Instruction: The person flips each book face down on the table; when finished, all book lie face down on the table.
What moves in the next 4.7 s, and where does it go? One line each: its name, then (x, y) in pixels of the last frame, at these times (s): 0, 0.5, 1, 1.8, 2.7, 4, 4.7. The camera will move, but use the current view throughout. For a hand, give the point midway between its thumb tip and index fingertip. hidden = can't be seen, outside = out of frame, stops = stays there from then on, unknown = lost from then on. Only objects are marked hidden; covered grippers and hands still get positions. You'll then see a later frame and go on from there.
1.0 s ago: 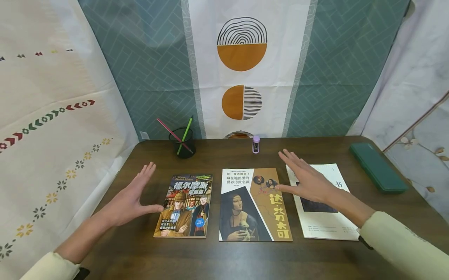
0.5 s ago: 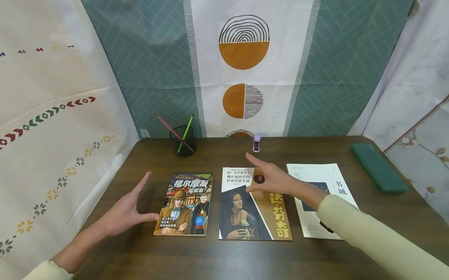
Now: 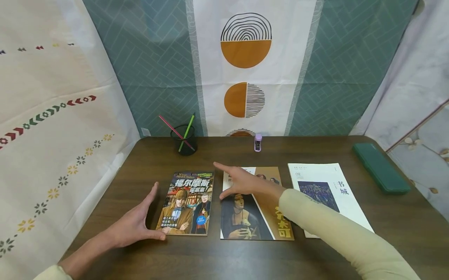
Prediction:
small detective book with black back cover: (185, 202) (185, 202) (186, 202) (187, 202) (183, 183) (180, 162) (182, 167)
left hand: (160, 208) (167, 214) (167, 212) (169, 218) (161, 189) (145, 166) (147, 179)
right hand: (214, 180) (207, 180) (205, 181) (205, 182) (204, 175) (211, 167) (216, 151)

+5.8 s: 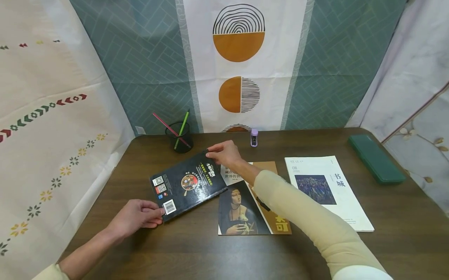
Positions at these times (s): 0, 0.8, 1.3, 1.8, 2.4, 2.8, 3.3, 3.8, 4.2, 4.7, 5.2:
small detective book with black back cover: (188, 184) (188, 188) (189, 190) (189, 190) (189, 190) (189, 190) (189, 191) (187, 192) (184, 196) stops
left hand: (161, 214) (161, 218) (159, 212) (157, 181) (166, 180) (168, 190) (169, 192) (167, 197) (164, 202) (164, 204) (165, 209)
right hand: (204, 153) (203, 160) (201, 160) (202, 157) (207, 173) (212, 181) (213, 183) (212, 181) (210, 179) (207, 178) (204, 176)

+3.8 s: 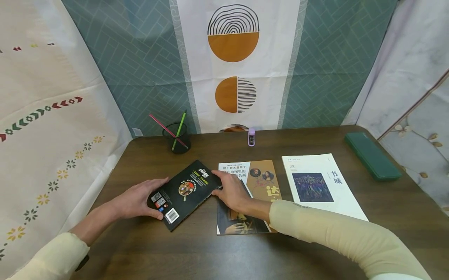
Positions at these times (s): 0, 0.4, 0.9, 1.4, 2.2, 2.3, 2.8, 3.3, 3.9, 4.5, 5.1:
left hand: (165, 198) (162, 203) (162, 205) (163, 210) (162, 216) (162, 216) (160, 214) (160, 201) (193, 190) (219, 203) (224, 213)
right hand: (210, 181) (208, 179) (204, 178) (202, 177) (200, 176) (200, 176) (201, 175) (208, 167) (235, 169) (256, 169) (261, 169)

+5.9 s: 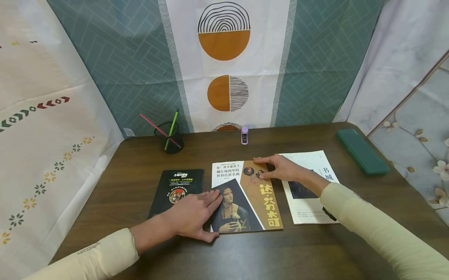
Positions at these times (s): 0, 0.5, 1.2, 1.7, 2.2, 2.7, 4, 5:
ochre and white Da Vinci art book: (244, 194) (244, 193) (240, 182) (234, 174) (228, 161) (225, 154) (234, 177) (237, 191)
left hand: (218, 217) (220, 218) (206, 198) (196, 190) (186, 181) (182, 175) (204, 211) (216, 230)
right hand: (254, 169) (256, 168) (260, 172) (261, 167) (266, 158) (269, 148) (257, 134) (244, 143)

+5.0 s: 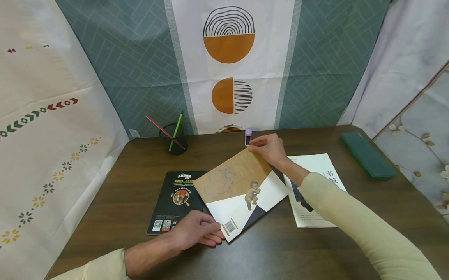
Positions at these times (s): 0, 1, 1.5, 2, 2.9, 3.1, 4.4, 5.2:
left hand: (220, 231) (221, 233) (221, 233) (217, 215) (208, 189) (208, 191) (210, 205) (215, 216)
right hand: (248, 145) (247, 153) (247, 155) (248, 149) (267, 182) (271, 187) (271, 182) (268, 173)

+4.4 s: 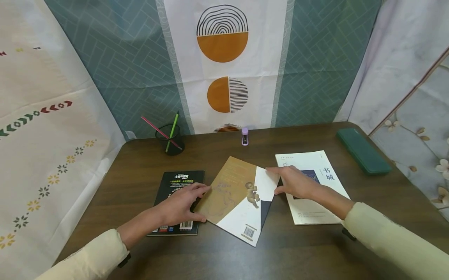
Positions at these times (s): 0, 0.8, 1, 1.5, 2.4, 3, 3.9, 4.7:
left hand: (207, 204) (213, 216) (212, 217) unknown
right hand: (268, 181) (264, 171) (263, 170) (262, 168) (265, 161) (291, 151) (315, 152) (316, 157)

